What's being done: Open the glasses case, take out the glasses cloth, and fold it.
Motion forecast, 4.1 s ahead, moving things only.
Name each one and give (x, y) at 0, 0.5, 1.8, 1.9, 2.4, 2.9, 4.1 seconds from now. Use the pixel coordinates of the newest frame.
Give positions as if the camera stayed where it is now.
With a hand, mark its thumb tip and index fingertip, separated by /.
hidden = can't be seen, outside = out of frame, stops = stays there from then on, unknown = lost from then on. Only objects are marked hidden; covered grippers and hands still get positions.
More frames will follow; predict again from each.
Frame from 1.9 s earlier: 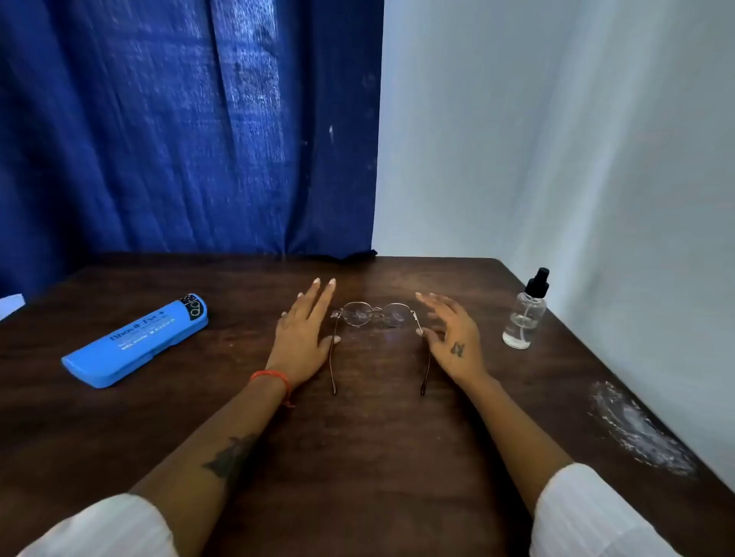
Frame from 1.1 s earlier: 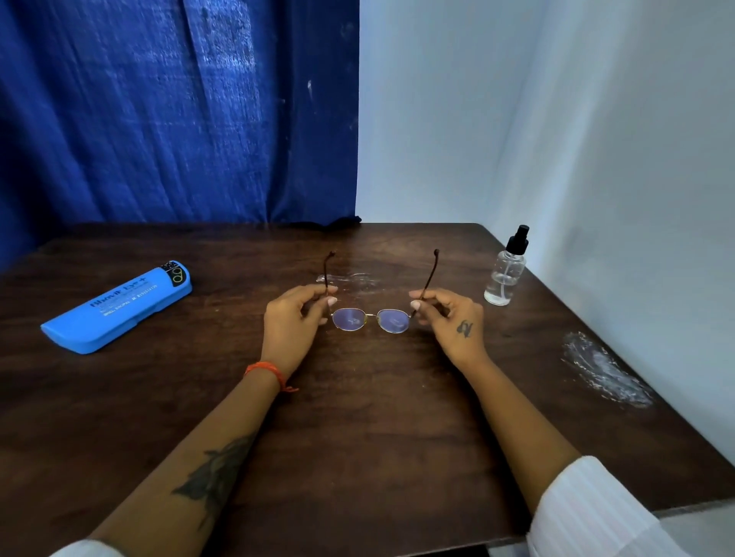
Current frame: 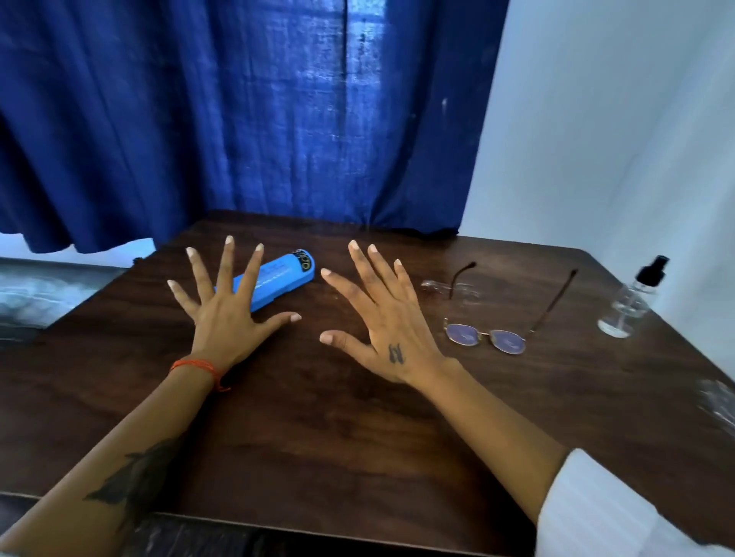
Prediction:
blue glasses case: (270, 281) (260, 286) (330, 306) stops
yellow cleaning cloth: hidden hidden (328, 308) (328, 308) (327, 305) (352, 298) (403, 362)
left hand: (302, 313)/(258, 245) (272, 305)/(223, 239) (314, 341)/(301, 265) (315, 339)/(298, 261) (314, 335)/(295, 259) (315, 332)/(292, 258) (375, 340)/(380, 333)
right hand: (324, 330)/(329, 269) (282, 297)/(257, 256) (335, 281)/(327, 271) (330, 279)/(323, 270) (327, 292)/(344, 301) (370, 281)/(374, 296) (431, 360)/(437, 351)

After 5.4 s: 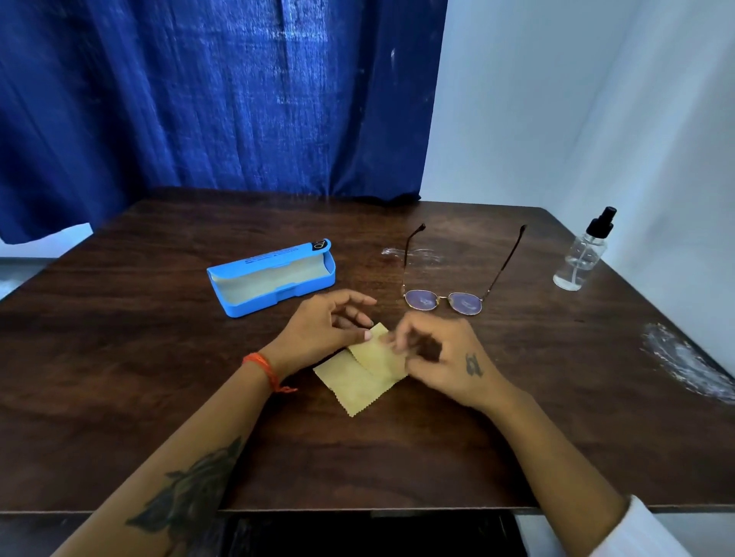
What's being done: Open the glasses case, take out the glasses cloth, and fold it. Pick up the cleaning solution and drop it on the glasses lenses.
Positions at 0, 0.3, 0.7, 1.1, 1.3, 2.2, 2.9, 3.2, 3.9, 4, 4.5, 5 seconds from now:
thin metal-framed eyeglasses: (443, 297) (443, 297) (443, 297) (443, 297) (443, 297) (443, 297) (443, 297) (443, 297) (443, 291) (439, 284) (435, 260) (446, 260)
yellow cleaning cloth: (364, 370) (367, 369) (378, 338) (375, 355) (379, 352) (398, 344) stops
clear spray bottle with black nozzle: (583, 251) (583, 251) (583, 251) (583, 251) (583, 251) (583, 251) (583, 251) (583, 251) (569, 262) (542, 266) (493, 266) (461, 281)
left hand: (374, 335)/(379, 302) (374, 333)/(388, 300) (358, 313)/(364, 304) (354, 345)/(363, 344) (367, 323)/(363, 314) (374, 322)/(382, 309) (420, 292)/(397, 233) (415, 303)/(420, 258) (410, 280)/(417, 270) (406, 275)/(410, 264) (406, 263)/(406, 249) (416, 262)/(418, 246)
right hand: (404, 353)/(400, 350) (389, 353)/(395, 333) (389, 305)/(382, 304) (387, 351)/(375, 350) (391, 316)/(387, 301) (428, 364)/(402, 329) (556, 222)/(597, 180) (557, 253)/(620, 211) (563, 239)/(628, 199) (534, 242)/(588, 194) (471, 269)/(509, 209) (450, 295)/(460, 237)

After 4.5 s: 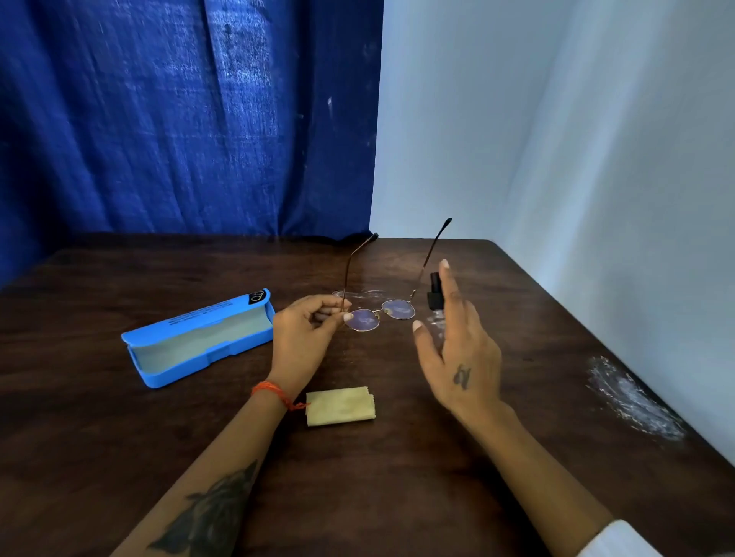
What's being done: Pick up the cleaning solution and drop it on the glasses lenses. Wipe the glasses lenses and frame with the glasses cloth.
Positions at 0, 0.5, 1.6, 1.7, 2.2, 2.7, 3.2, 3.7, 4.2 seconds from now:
yellow cleaning cloth: (340, 407) (340, 407) (340, 407) (340, 407) (340, 407) (340, 407) (339, 408) (362, 333) (364, 321)
clear spray bottle with black nozzle: (436, 316) (407, 331) (446, 326) (451, 323) (486, 314) stops
right hand: (414, 321)/(445, 261) (396, 348)/(402, 287) (438, 325)/(448, 278) (439, 324)/(453, 275) (467, 304)/(512, 256) (448, 305)/(506, 257) (339, 406)/(328, 372) (381, 338)/(369, 329) (377, 337)/(366, 319)

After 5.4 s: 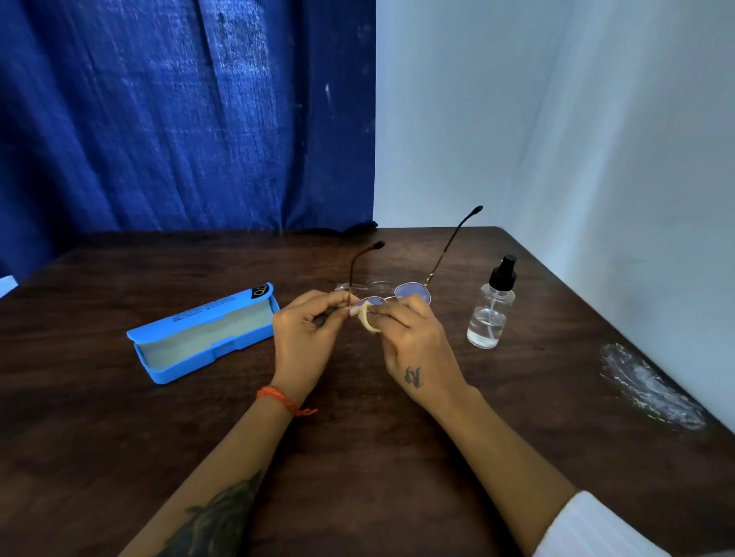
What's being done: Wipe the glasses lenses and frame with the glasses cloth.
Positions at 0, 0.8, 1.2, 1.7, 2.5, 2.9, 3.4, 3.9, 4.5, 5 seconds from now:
thin metal-framed eyeglasses: (390, 299) (388, 297) (394, 298) (390, 304) (381, 299) (373, 305) (363, 306) (356, 305) stops
yellow cleaning cloth: (369, 317) (370, 318) (371, 306) (368, 320) (440, 286) (429, 293) (416, 295) (372, 305) stops
left hand: (351, 307)/(356, 290) (351, 305)/(350, 287) (352, 306)/(353, 287) (347, 306)/(347, 292) (336, 297)/(335, 283) (340, 288)/(335, 274) (365, 312)/(365, 304) (358, 305)/(364, 296) stops
right hand: (388, 321)/(371, 309) (390, 318)/(374, 312) (370, 317)/(370, 297) (385, 330)/(376, 325) (433, 286)/(432, 276) (422, 290)/(419, 286) (407, 293)/(405, 286) (375, 318)/(375, 300) (392, 330)/(370, 310) (392, 326)/(366, 305)

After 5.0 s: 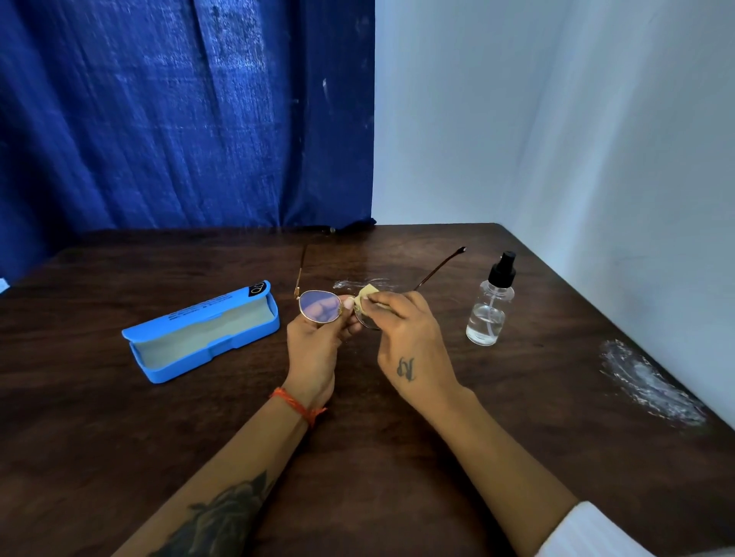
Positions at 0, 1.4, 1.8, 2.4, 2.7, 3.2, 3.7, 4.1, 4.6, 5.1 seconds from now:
thin metal-framed eyeglasses: (349, 303) (345, 299) (342, 302) (364, 297) stops
yellow cleaning cloth: (366, 300) (378, 305) (366, 316) (410, 304) (373, 301) (387, 303) (384, 311) (360, 321) (380, 300) (391, 299)
left hand: (351, 301)/(356, 294) (346, 298)/(354, 293) (346, 300)/(355, 296) (361, 300)/(366, 301) (357, 302)/(364, 306) (359, 301)/(364, 308) (354, 297)/(360, 307) (356, 301)/(361, 308) (359, 299)/(366, 308) (358, 296)/(366, 302)
right hand: (390, 323)/(364, 302) (393, 328)/(375, 316) (374, 333)/(361, 319) (403, 293)/(411, 292) (371, 316)/(366, 299) (406, 314)/(391, 286) (400, 319)/(382, 310) (378, 331)/(361, 321) (396, 314)/(379, 297) (402, 312)/(386, 297)

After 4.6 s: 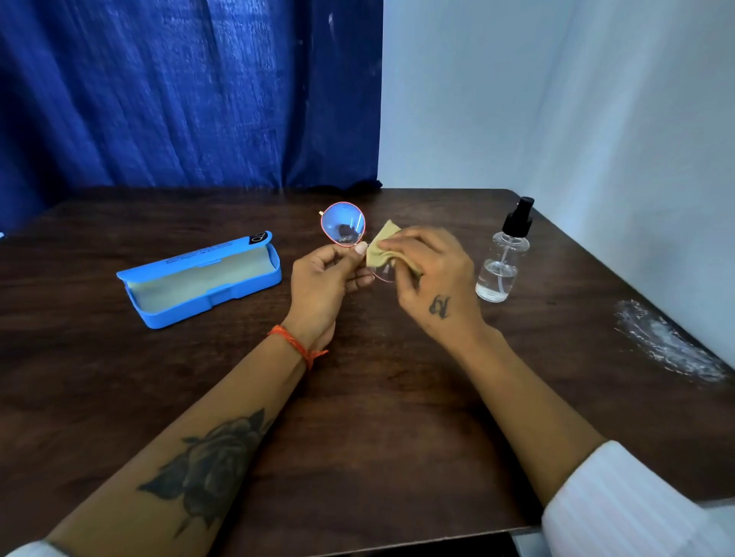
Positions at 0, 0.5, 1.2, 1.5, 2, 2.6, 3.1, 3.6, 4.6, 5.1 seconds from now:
thin metal-framed eyeglasses: (365, 243) (366, 244) (371, 241) (381, 253) (383, 258) (384, 263) (382, 260) (355, 233) (313, 214) (334, 233)
yellow cleaning cloth: (387, 247) (399, 246) (408, 218) (369, 221) (375, 217) (376, 222) (391, 220) (410, 244) (394, 266) (425, 217)
left hand: (365, 246)/(372, 255) (364, 243)/(372, 250) (365, 239)/(370, 251) (380, 258)/(387, 256) (386, 262)/(386, 266) (387, 266)/(386, 272) (377, 258)/(380, 266) (350, 230)/(358, 240) (304, 213)/(314, 212) (326, 231)/(332, 233)
right hand: (403, 262)/(386, 244) (411, 259)/(394, 243) (414, 230)/(409, 205) (395, 238)/(372, 222) (403, 240)/(379, 216) (404, 243)/(382, 223) (420, 240)/(395, 217) (412, 242)/(402, 218) (413, 277)/(402, 263) (442, 220)/(441, 187)

